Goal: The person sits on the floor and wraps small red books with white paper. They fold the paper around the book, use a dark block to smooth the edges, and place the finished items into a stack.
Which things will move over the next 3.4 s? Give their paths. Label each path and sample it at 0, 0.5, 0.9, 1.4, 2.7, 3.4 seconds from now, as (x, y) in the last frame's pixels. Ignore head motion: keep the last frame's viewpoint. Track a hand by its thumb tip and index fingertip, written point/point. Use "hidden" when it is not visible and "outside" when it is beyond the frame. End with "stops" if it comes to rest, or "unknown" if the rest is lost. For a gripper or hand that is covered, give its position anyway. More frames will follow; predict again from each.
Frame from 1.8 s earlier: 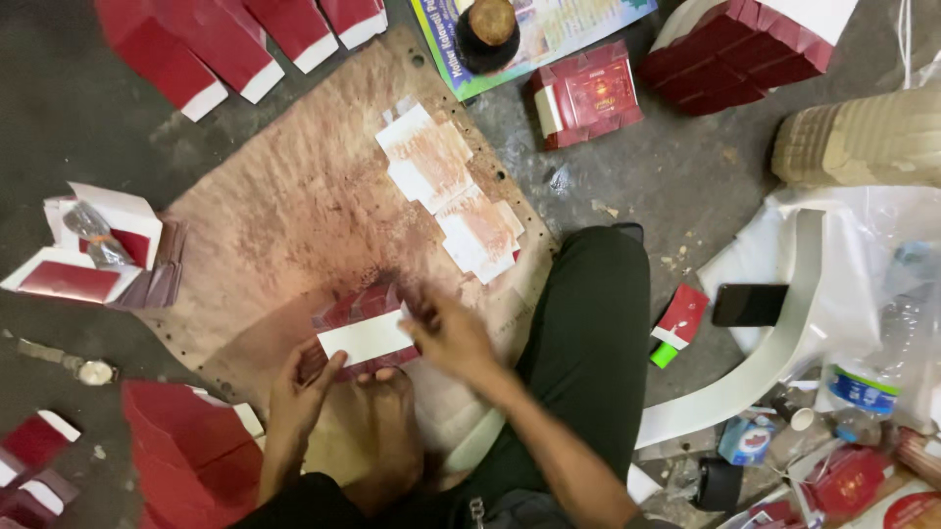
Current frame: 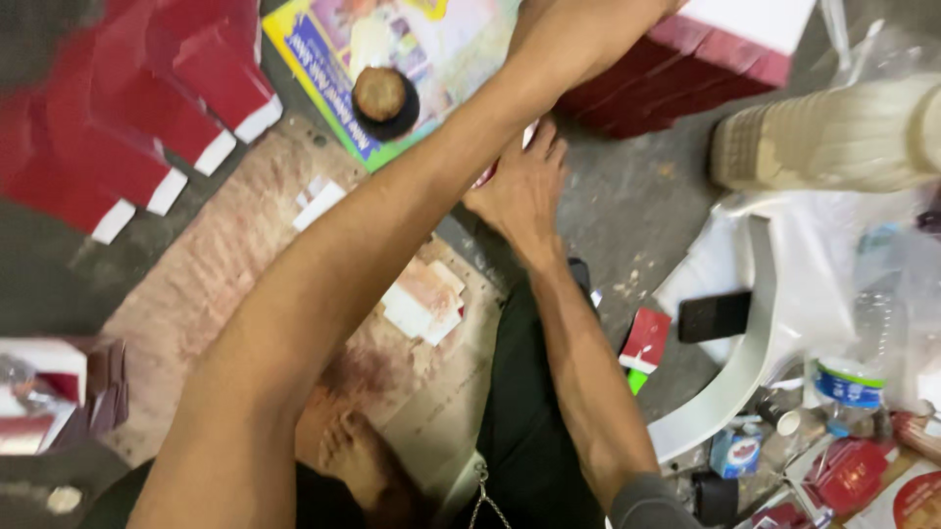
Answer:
red carton bundle with gold print: (507, 150) (714, 79) outside outside (747, 3) hidden
left hand: outside/(637, 4) outside outside outside (511, 133)/(495, 54) outside
right hand: (460, 175)/(525, 105) (662, 135)/(858, 43) outside outside (525, 340)/(586, 293) (527, 283)/(551, 248)

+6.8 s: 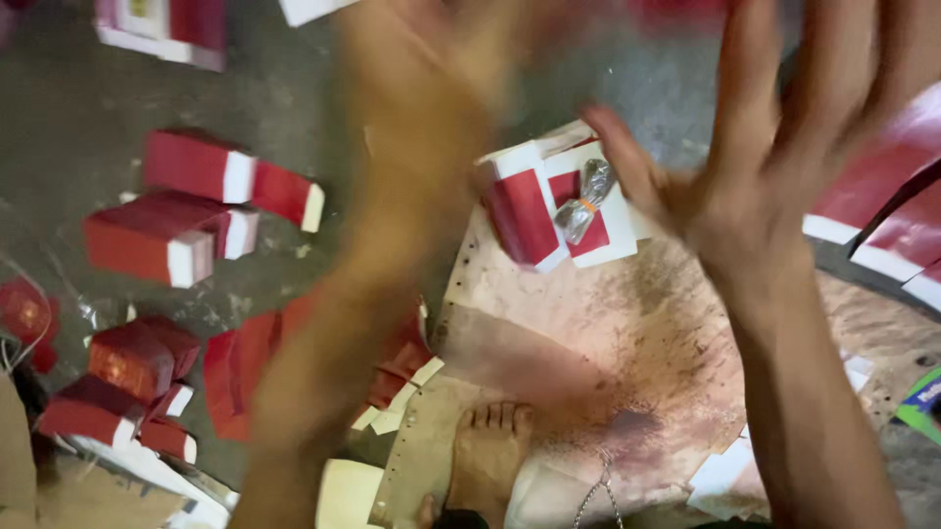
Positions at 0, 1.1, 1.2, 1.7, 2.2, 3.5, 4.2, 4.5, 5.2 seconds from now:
small stack of red-and-white carton blanks: hidden (611, 420) (599, 441) (553, 419) (558, 453) (577, 396) (587, 405) (589, 389) (585, 384)
left hand: (613, 61)/(611, 42) (567, 426)/(587, 406) (574, 422)/(588, 404) (514, 431)/(553, 412) (509, 445)/(541, 422) (574, 422)/(569, 393) (589, 407)/(584, 371) (571, 424)/(604, 410) (571, 441)/(613, 408)
right hand: (681, 152)/(767, 93) (611, 425)/(662, 401) (617, 437)/(666, 421) (583, 435)/(593, 391) (600, 474)/(606, 423) (600, 427)/(607, 419) (586, 427)/(599, 393) (597, 409)/(609, 380) (642, 428)/(650, 377)

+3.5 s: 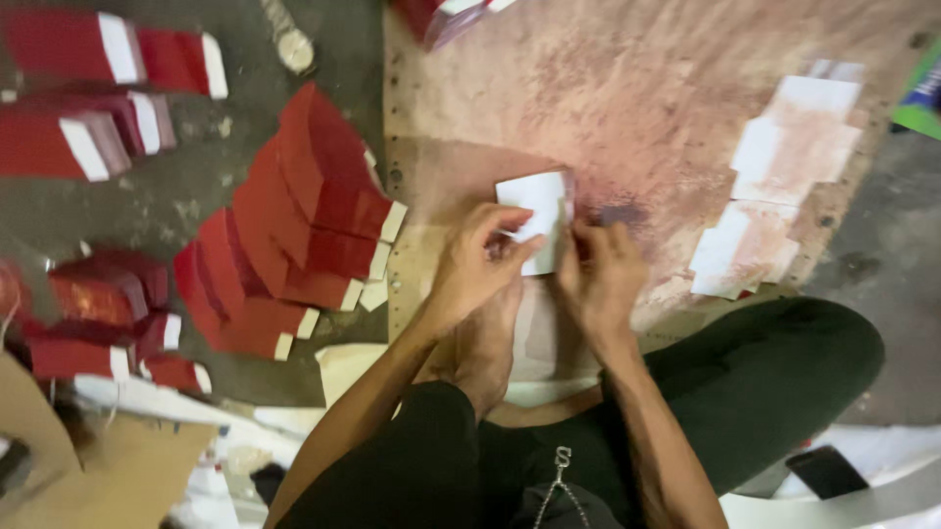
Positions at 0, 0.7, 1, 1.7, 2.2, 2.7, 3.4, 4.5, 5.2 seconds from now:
small stack of red-and-white carton blanks: (534, 220) (555, 235) (554, 216) (544, 209) (572, 216) (576, 221) (557, 225) (555, 199) (556, 211)
left hand: (534, 247)/(526, 219) (558, 237)/(548, 203) (541, 258)/(567, 228) (543, 274)/(578, 225) (564, 279)/(604, 240) (559, 264)/(601, 228) (546, 271)/(582, 235) (548, 264)/(586, 221) (548, 260)/(575, 222)
right hand: (566, 247)/(571, 237) (556, 256)/(563, 217) (570, 240)/(576, 204) (597, 221)/(598, 164) (744, 167)/(721, 131) (651, 216)/(651, 277) (627, 206)/(619, 266) (709, 112)/(711, 99) (705, 176)/(735, 160)

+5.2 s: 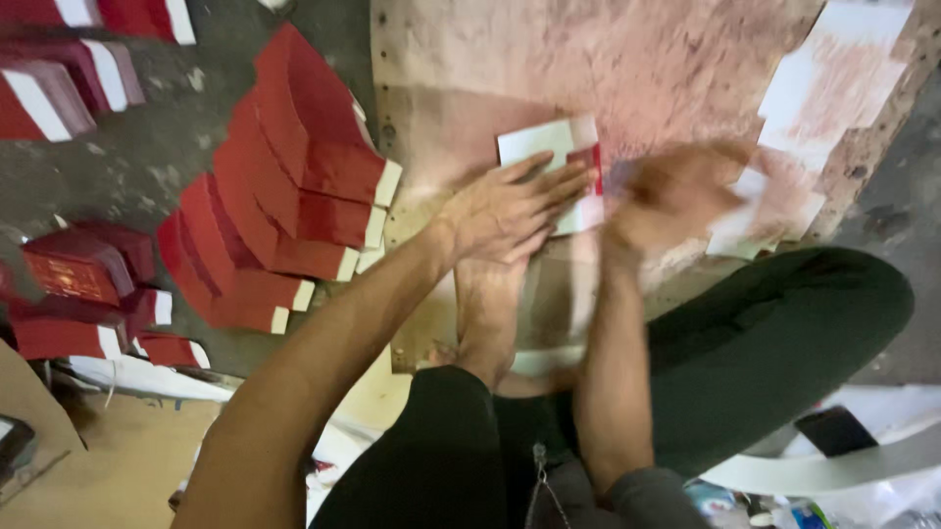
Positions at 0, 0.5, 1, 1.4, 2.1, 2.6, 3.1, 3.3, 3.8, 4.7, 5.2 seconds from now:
small stack of red-and-white carton blanks: (551, 176) (545, 174) (543, 164) (549, 168) (557, 181) (576, 171) (547, 216) (554, 231) (566, 211) (581, 188) (593, 200)
left hand: (543, 232)/(573, 188) (547, 260)/(587, 201) (573, 268)/(584, 189) (533, 224)/(525, 161) (561, 248)/(608, 150) (581, 245)/(622, 134) (576, 286)/(593, 173) (563, 296)/(594, 175) (565, 285)/(601, 196) (596, 251)/(635, 162) (604, 264)/(642, 176)
right hand: (735, 132)/(771, 112) (712, 115)/(735, 99) (615, 152)/(621, 124) (563, 171)/(576, 164) (627, 240)/(663, 162) (631, 138)/(643, 104) (522, 175)/(573, 102) (528, 191)/(582, 121) outside (787, 168)/(851, 117) (673, 171)/(730, 124)

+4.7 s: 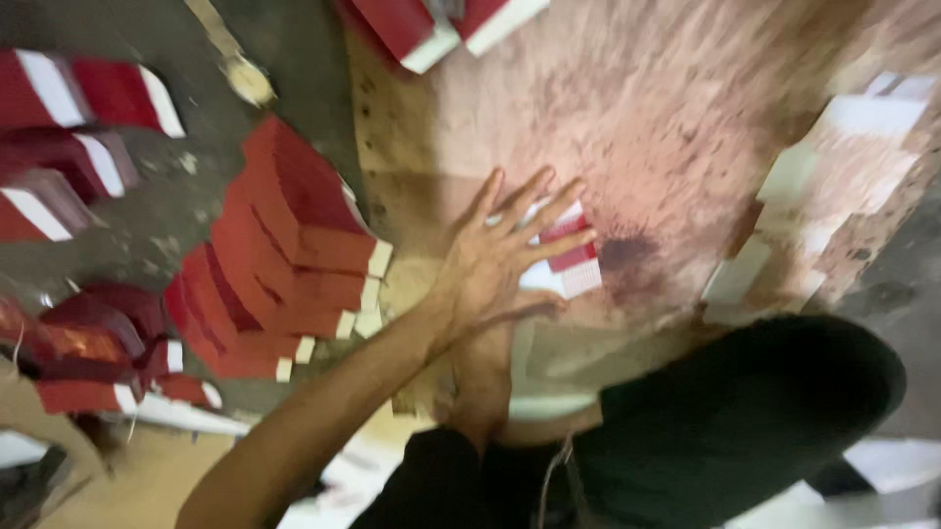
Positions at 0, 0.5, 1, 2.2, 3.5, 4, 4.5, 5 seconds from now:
small stack of red-and-white carton blanks: (550, 250) (564, 258) (568, 261) (568, 263) (549, 246) (541, 262) (540, 264) (542, 277)
dark rectangular block: hidden (660, 221) (683, 246) (664, 256) (593, 243) (608, 259) (592, 267) (552, 294)
left hand: (565, 312)/(602, 227) (576, 321)/(611, 238) (562, 313)/(602, 238) (553, 328)/(603, 246) (544, 325)/(511, 240) (546, 327)/(511, 239) (537, 306)/(508, 211) (548, 323)/(503, 234)
right hand: (756, 238)/(819, 193) (642, 236)/(693, 199) (597, 296)/(610, 240) (612, 292)/(628, 251) (592, 257)/(640, 232) (589, 252)/(623, 225) (582, 247)/(626, 212) (556, 280)/(584, 256)

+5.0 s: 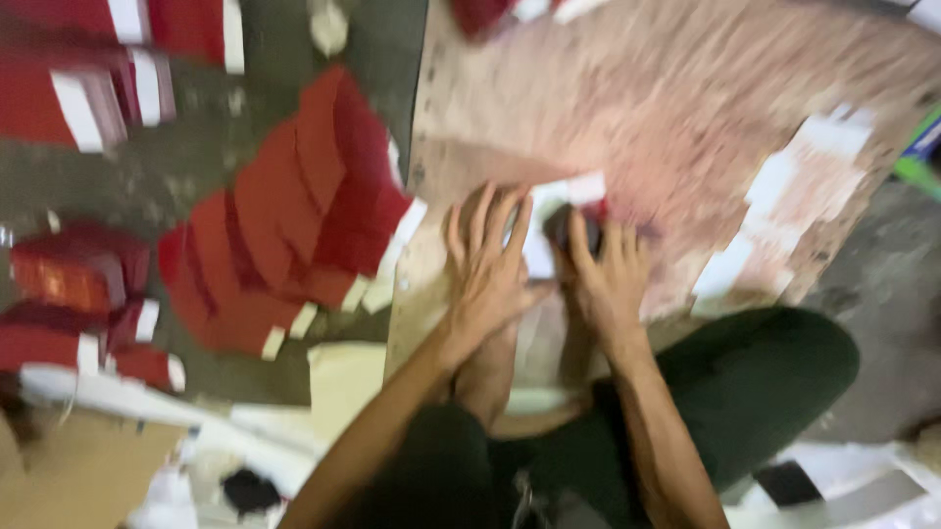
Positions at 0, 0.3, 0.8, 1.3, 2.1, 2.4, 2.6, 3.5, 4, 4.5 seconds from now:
small stack of red-and-white carton blanks: (559, 226) (562, 222) (534, 301) (589, 243) (550, 297) (525, 264) (526, 260) (567, 216) (577, 240) (573, 222)
dark rectangular block: (576, 232) (805, 141) stops
left hand: (557, 276)/(530, 179) (554, 257)/(539, 186) (530, 316)/(521, 294) (526, 267)/(553, 237) (520, 322)/(542, 272) (475, 297)/(518, 265) (486, 302)/(512, 272) (533, 274)/(535, 223) (531, 284)/(560, 216) (537, 288)/(561, 207)
right hand: (568, 234)/(603, 204) (641, 201)/(670, 173) (559, 333)/(564, 292) (601, 269)/(627, 233) (581, 281)/(594, 250) (562, 304)/(553, 235) (552, 319)/(561, 233) (594, 237)/(584, 247) (576, 250)/(581, 242) (581, 247)/(578, 256)

